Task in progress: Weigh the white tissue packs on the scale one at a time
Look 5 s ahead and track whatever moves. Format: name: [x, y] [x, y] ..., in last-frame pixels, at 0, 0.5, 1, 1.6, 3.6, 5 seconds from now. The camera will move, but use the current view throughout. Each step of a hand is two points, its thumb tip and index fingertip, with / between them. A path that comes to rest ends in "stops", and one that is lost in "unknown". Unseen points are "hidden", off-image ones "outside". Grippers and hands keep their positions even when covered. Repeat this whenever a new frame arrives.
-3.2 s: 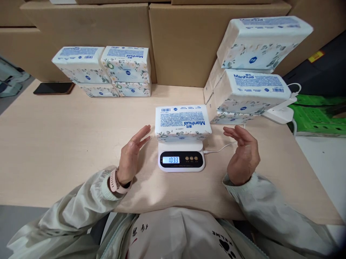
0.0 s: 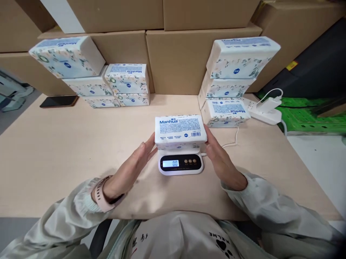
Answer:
white Manhua tissue pack: [180, 132] [113, 56] stops
white Manhua tissue pack: [225, 113] [225, 113] [225, 113] [225, 113] [224, 113] [178, 131]
left hand: [144, 141]/[166, 134] [127, 143]/[134, 131] [128, 143]/[137, 133] [129, 143]/[139, 134] unknown
right hand: [203, 147]/[202, 124] [236, 139]/[221, 130] [234, 140]/[217, 134] [232, 141]/[215, 135] [246, 114]/[241, 108] [223, 142]/[217, 128]

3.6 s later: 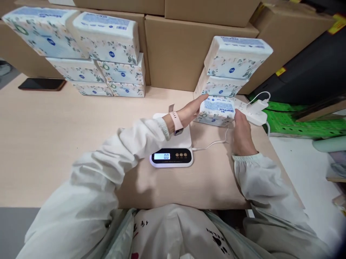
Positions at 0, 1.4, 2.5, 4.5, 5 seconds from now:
white Manhua tissue pack: [216, 112] [81, 98] stops
white Manhua tissue pack: [238, 57] [238, 57] [238, 57] [233, 54] [175, 118]
right hand: [236, 113]/[232, 107] [213, 138]/[208, 124] [208, 138]/[199, 126] [272, 43]/[244, 40] [194, 133]/[192, 111]

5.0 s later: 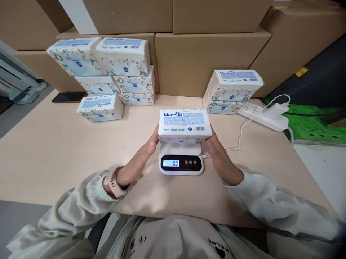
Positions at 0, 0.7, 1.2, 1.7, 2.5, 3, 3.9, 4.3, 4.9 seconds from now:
white Manhua tissue pack: [184, 125] [185, 128] [185, 128] [185, 128] [185, 128] [185, 128] [136, 112] [127, 108] [127, 108]
left hand: [154, 141]/[170, 125] [136, 136]/[144, 133] [137, 136]/[144, 134] [136, 136]/[142, 133] [136, 136]/[142, 133] [135, 136]/[141, 133] [141, 119]/[133, 108] [135, 115]/[130, 102] [219, 70]/[231, 74]
right hand: [204, 140]/[202, 117] [239, 140]/[226, 131] [239, 140]/[224, 131] [237, 140]/[220, 134] [237, 141]/[217, 135] [237, 141]/[217, 135] [142, 111]/[139, 111] [208, 85]/[205, 79] [258, 74]/[241, 73]

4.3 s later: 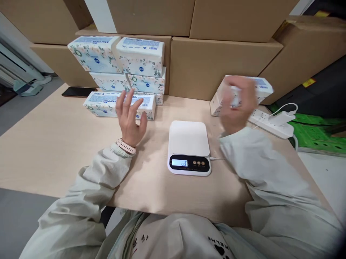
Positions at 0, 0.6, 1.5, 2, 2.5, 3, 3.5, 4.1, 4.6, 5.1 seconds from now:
white Manhua tissue pack: [248, 90] [244, 89] [193, 129] [193, 129] [193, 129] [193, 129] [193, 129] [193, 129] [177, 112] [134, 91]
left hand: [150, 112]/[145, 99] [237, 74]/[246, 79] [149, 135]/[156, 131] [149, 135]/[158, 133] [149, 136]/[158, 134] [149, 136]/[159, 134] [150, 136]/[159, 134] [148, 136]/[158, 134] [157, 123]/[163, 106] [114, 86]/[106, 76]
right hand: [225, 88]/[221, 82] [272, 81]/[253, 79] [245, 144]/[238, 132] [245, 145]/[237, 133] [245, 145]/[236, 133] [244, 144]/[235, 133] [245, 144]/[236, 133] [245, 144]/[237, 133] [189, 127]/[188, 102] [169, 95]/[169, 85]

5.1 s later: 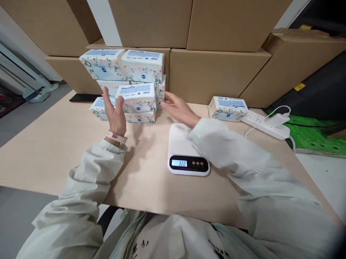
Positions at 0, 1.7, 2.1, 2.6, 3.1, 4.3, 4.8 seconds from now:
left hand: [120, 93]/[113, 83] [162, 129]/[171, 129] [145, 132]/[155, 128] [145, 133]/[156, 125] [146, 134]/[156, 126] [146, 132]/[159, 129] [146, 131]/[159, 129]
right hand: [169, 100]/[169, 91] [224, 133]/[224, 117] [247, 143]/[255, 125] [243, 146]/[253, 128] [251, 143]/[247, 129] [252, 145]/[241, 134] [251, 146]/[239, 136]

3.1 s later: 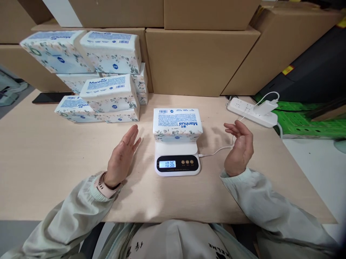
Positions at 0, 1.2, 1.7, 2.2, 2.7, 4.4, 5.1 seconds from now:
white Manhua tissue pack: [109, 93] [109, 93] [109, 93] [109, 93] [109, 93] [106, 96] [148, 103]
left hand: [122, 139]/[136, 127] [122, 136]/[140, 130] [122, 136]/[140, 130] [121, 135]/[139, 130] [122, 136]/[139, 130] [30, 89]/[18, 76] [108, 130]/[125, 112]
right hand: [240, 137]/[235, 122] [241, 140]/[230, 128] [240, 141]/[227, 130] [239, 141]/[223, 132] [239, 141]/[220, 135] [125, 90]/[120, 88] [181, 101]/[164, 95]

